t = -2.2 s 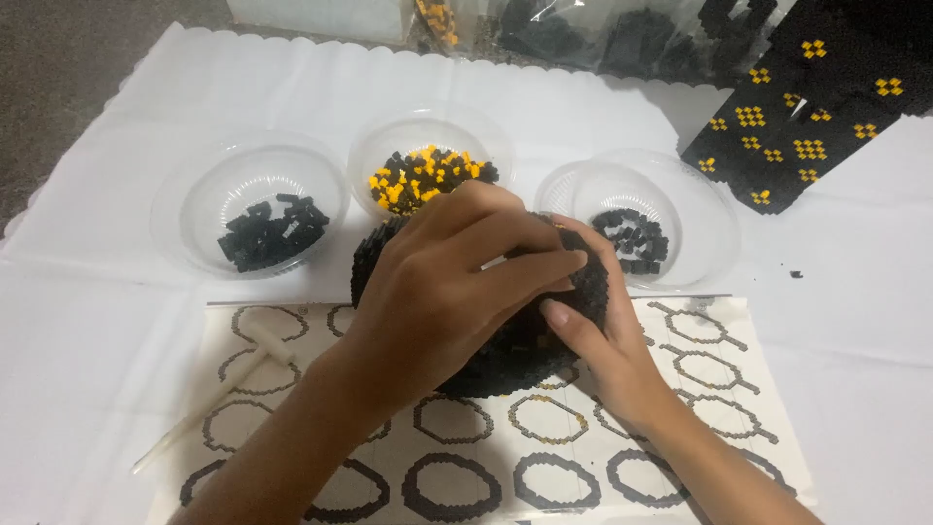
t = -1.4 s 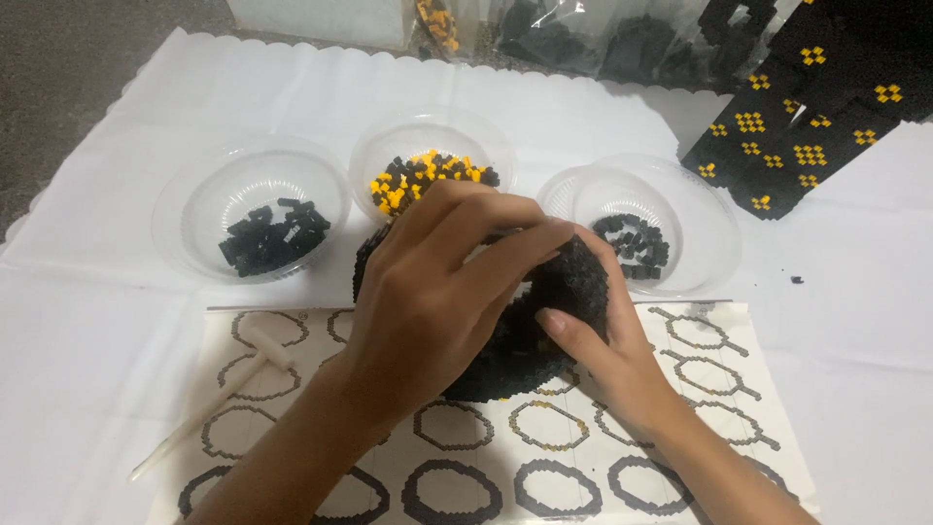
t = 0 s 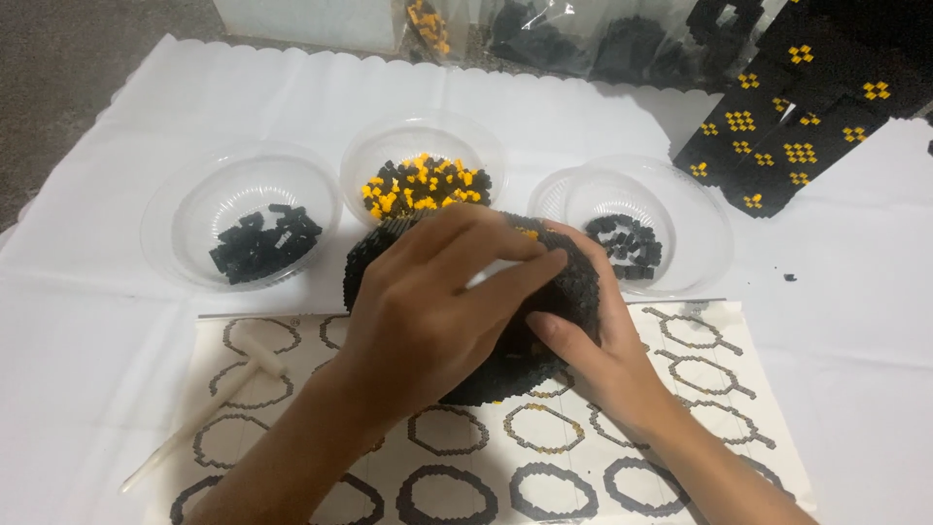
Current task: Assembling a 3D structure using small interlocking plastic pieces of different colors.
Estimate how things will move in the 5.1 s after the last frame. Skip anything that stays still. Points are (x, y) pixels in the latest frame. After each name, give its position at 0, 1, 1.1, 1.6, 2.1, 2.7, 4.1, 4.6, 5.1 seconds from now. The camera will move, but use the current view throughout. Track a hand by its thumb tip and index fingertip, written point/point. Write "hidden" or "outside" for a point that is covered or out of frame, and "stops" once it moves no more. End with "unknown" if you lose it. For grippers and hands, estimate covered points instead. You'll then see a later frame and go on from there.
black ring-shaped block structure: (478, 311) (479, 309) (479, 310) (480, 309) (481, 303) (470, 292) (478, 280) (470, 315) (474, 325)
left hand: (539, 262)/(552, 257) (533, 264)/(555, 269) (530, 261)/(556, 268) (533, 260)/(558, 268) (556, 250)/(560, 250) (534, 233)/(545, 227) (519, 223)/(535, 208) (517, 232)/(536, 224) (512, 237)/(541, 228)
right hand: (537, 314)/(546, 229) (535, 319)/(543, 228) (533, 319)/(544, 227) (533, 319)/(544, 229) (537, 318)/(550, 223) (540, 298)/(534, 229) (561, 281)/(537, 233) (540, 322)/(544, 238) (552, 322)/(549, 246)

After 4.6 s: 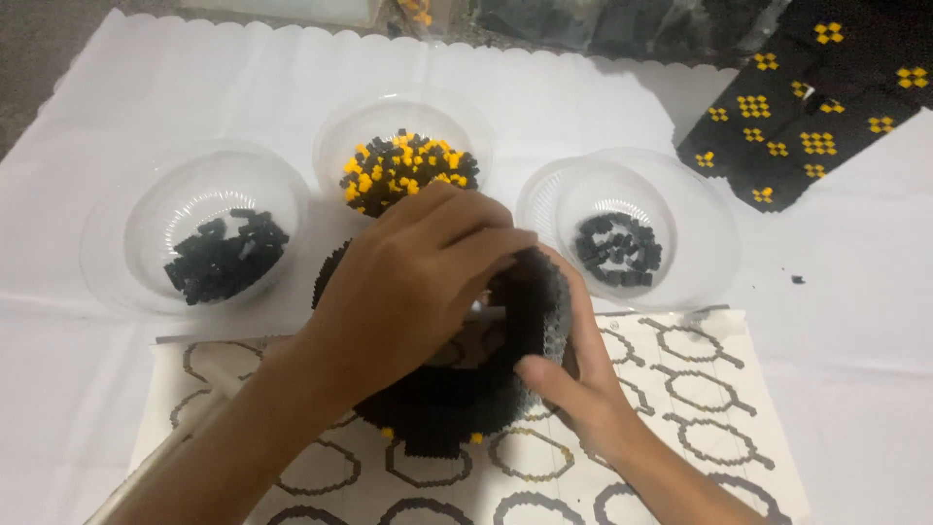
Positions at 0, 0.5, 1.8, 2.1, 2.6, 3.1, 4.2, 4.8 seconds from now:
black ring-shaped block structure: (449, 343) (452, 357) (443, 370) (444, 379) (456, 387) (525, 308) (511, 331) (496, 356)
small black block piece: hidden hidden hidden (514, 274) (514, 273) (463, 215) (477, 252) (513, 287)
left hand: (501, 250)/(522, 242) (494, 261)/(527, 251) (490, 264)/(512, 255) (503, 277)/(522, 252) (503, 279)/(519, 260) (448, 227)/(464, 203) (471, 254)/(478, 249) (499, 283)/(519, 274)
right hand: (526, 353)/(533, 247) (539, 353)/(539, 257) (534, 352)/(526, 266) (535, 373)/(536, 270) (541, 388)/(545, 274) (617, 315)/(591, 274) (581, 335)/(589, 254) (572, 356)/(590, 258)

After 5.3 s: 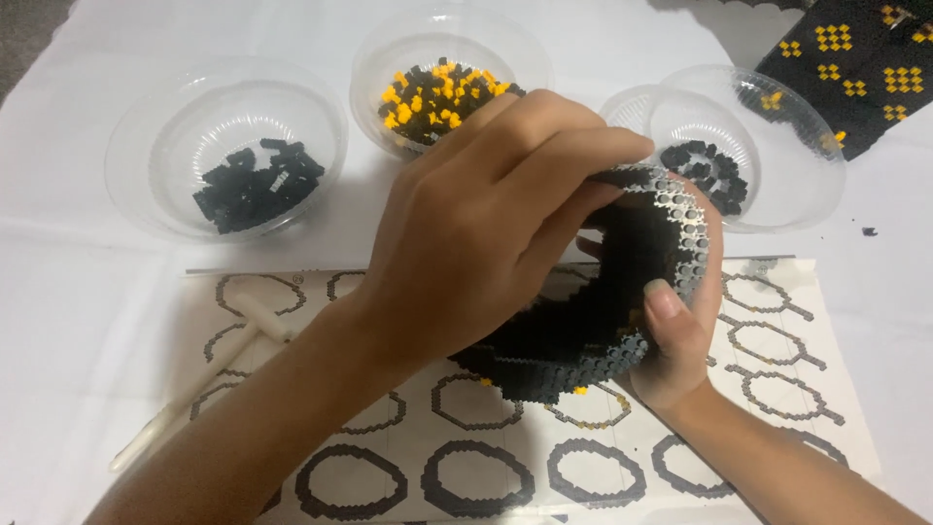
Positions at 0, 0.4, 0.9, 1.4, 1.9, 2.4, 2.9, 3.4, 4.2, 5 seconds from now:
black ring-shaped block structure: (569, 284) (569, 288) (553, 284) (549, 281) (552, 284) (554, 280) (555, 281) (564, 285) (529, 290) (539, 291)
small white plastic mallet: (207, 373) (207, 373) (207, 373) (207, 373) (207, 373) (207, 373) (207, 373) (207, 373) (167, 325) (704, 273)
small black block piece: (612, 176) (641, 187) hidden hidden hidden hidden hidden hidden hidden hidden
left hand: (606, 170)/(633, 149) (620, 165)/(647, 159) (631, 179)/(660, 167) (628, 185)/(661, 183) (637, 186)/(668, 187) (666, 192)/(667, 197) (669, 214)/(666, 215) (699, 211)/(672, 228) (169, 373)/(180, 326) (622, 318)/(658, 269)
right hand: (659, 289)/(668, 182) (658, 301)/(663, 188) (654, 311)/(662, 184) (652, 307)/(661, 181) (652, 310)/(660, 183) (653, 317)/(663, 182) (659, 327)/(668, 185) (666, 324)/(678, 179) (644, 306)/(658, 176) (658, 320)/(664, 181)

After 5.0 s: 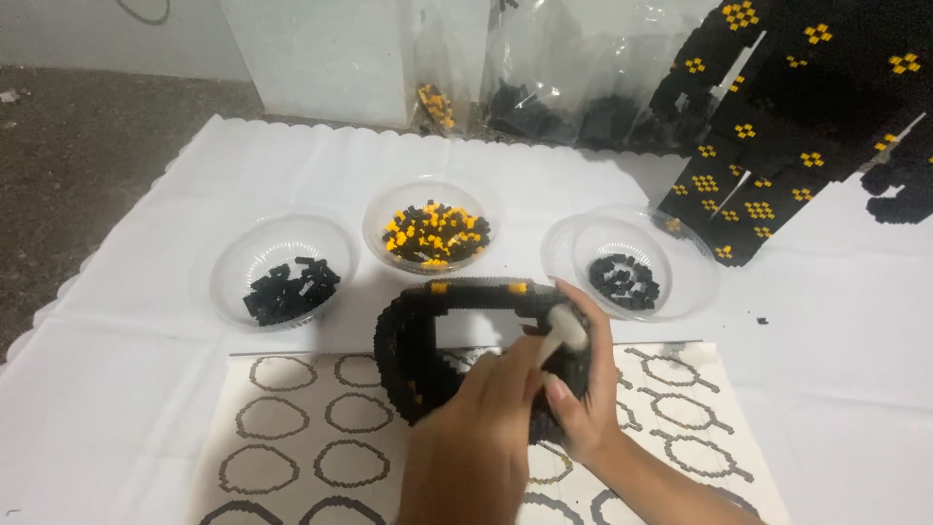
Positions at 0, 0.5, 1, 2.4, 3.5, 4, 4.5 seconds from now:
black ring-shaped block structure: (484, 362) (482, 356) (480, 354) (483, 364) (479, 360) (488, 361) (535, 324)
small white plastic mallet: (554, 343) (552, 345) (554, 336) (377, 301) (378, 311) (365, 335) (350, 360)
left hand: (522, 373)/(542, 343) (526, 387)/(545, 349) (522, 378)/(534, 340) (365, 320)/(390, 329) (402, 336)/(406, 330) (377, 307)/(375, 331) (345, 295)/(348, 292)
right hand: (554, 378)/(566, 289) (552, 366)/(564, 284) (551, 368)/(563, 286) (558, 355)/(565, 285) (548, 355)/(566, 292) (554, 356)/(572, 288) (601, 334)/(611, 285)

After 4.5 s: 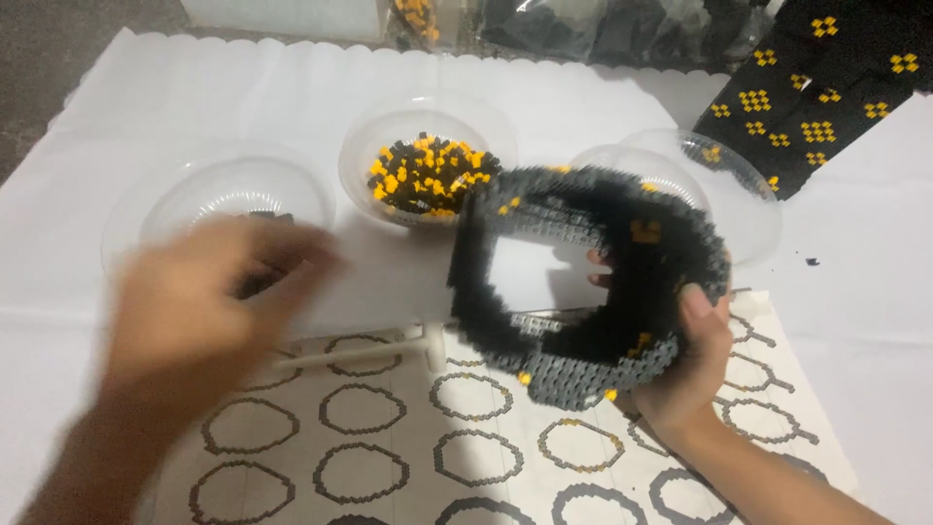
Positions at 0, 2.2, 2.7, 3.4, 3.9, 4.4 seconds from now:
black ring-shaped block structure: (586, 284) hidden (559, 311) (567, 324) (547, 355) (557, 335)
left hand: (331, 264)/(333, 258) (152, 208)/(161, 203) outside/(22, 202) outside/(16, 194) (176, 246)/(193, 229) (627, 173)/(621, 179)

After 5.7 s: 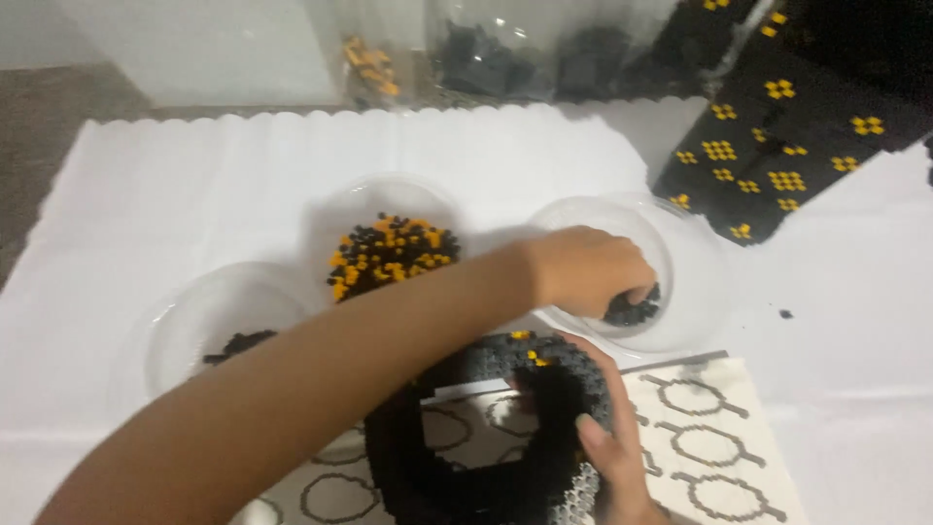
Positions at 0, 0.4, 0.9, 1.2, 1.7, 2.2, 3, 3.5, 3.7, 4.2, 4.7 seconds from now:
black ring-shaped block structure: (488, 435) (491, 428) (483, 442) (490, 434) (489, 427) (491, 430) (497, 409) (502, 412) (503, 425) (509, 451) (494, 441)
left hand: (601, 290)/(625, 299) (645, 269)/(620, 274) (629, 246)/(616, 244) (621, 237)/(628, 257) (608, 248)/(634, 263) (622, 260)/(623, 273) unknown
right hand: (580, 413)/(570, 339) (576, 403)/(572, 337) (580, 420)/(563, 340) (581, 410)/(566, 335) (574, 410)/(563, 333) (578, 406)/(563, 330) (588, 386)/(586, 322) (593, 382)/(573, 313) (600, 402)/(580, 319) (604, 436)/(592, 332) (594, 442)/(587, 335)

